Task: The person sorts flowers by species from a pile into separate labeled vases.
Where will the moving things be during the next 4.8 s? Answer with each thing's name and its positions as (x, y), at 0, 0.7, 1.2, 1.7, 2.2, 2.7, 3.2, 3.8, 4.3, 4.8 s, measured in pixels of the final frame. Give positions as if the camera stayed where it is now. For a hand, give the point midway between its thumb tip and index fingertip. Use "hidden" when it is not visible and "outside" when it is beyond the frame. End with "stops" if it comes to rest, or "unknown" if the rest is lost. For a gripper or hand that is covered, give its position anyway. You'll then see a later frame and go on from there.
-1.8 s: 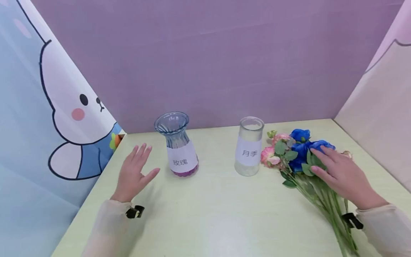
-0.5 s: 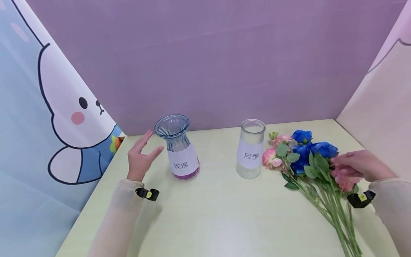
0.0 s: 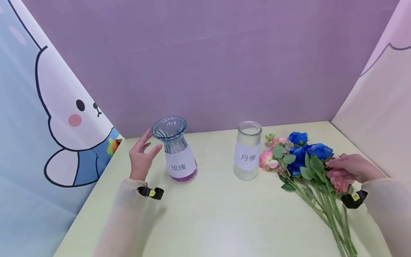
blue rose: (319, 151) (319, 151) (319, 151) (321, 150) (329, 137) (364, 119) (379, 124) (371, 137) (334, 141) (289, 151)
left hand: (154, 137) (157, 137) (163, 138) stops

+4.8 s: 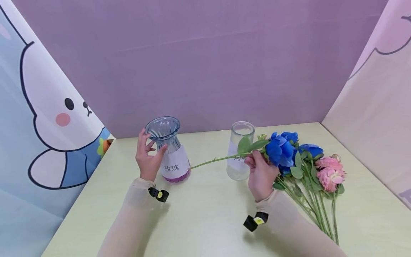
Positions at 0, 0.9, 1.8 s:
blue rose: (280, 151) (276, 121) hidden
right hand: (256, 148) (248, 120) unknown

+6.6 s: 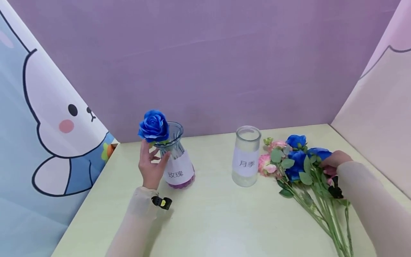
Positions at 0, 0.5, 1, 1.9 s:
blue rose: (319, 154) (320, 149) (321, 144) hidden

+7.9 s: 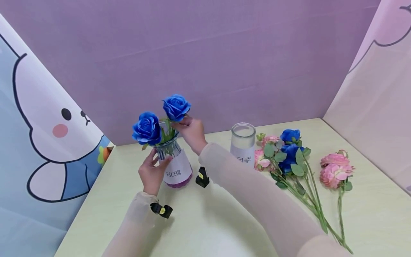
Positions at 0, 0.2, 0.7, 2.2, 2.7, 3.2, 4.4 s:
blue rose: (290, 136) (290, 136) (290, 136) (290, 136) (302, 129) (315, 121) (313, 147)
right hand: (171, 123) (177, 126) (214, 178) (306, 165) unknown

